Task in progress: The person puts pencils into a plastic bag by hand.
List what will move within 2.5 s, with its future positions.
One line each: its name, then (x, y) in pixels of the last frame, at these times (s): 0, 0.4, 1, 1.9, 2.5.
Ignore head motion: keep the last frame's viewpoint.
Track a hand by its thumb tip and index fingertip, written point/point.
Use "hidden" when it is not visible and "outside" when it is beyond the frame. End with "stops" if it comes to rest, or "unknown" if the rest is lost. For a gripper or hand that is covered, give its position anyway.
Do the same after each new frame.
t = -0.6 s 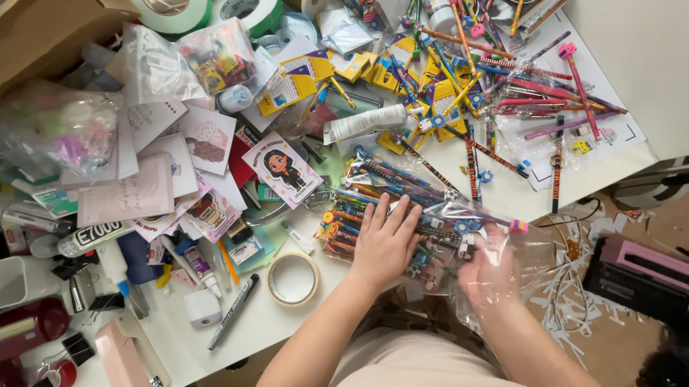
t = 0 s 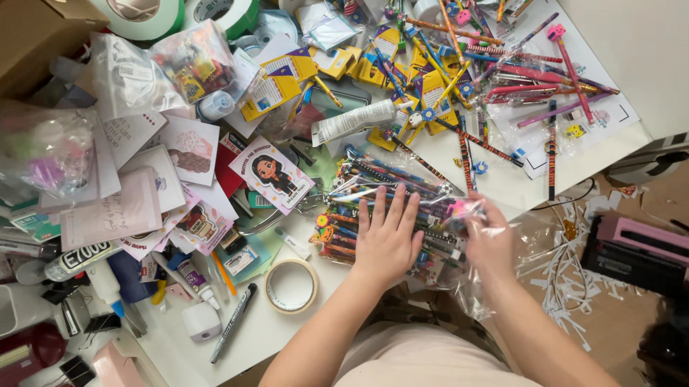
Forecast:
left hand: (422, 236)/(418, 200) (421, 233)/(413, 198) (354, 217)/(357, 189) (403, 234)/(410, 203) (408, 246)/(410, 214)
right hand: (467, 222)/(465, 206) (461, 267)/(466, 251) (456, 257)/(469, 238) (437, 272)/(447, 267) (464, 244)/(467, 244)

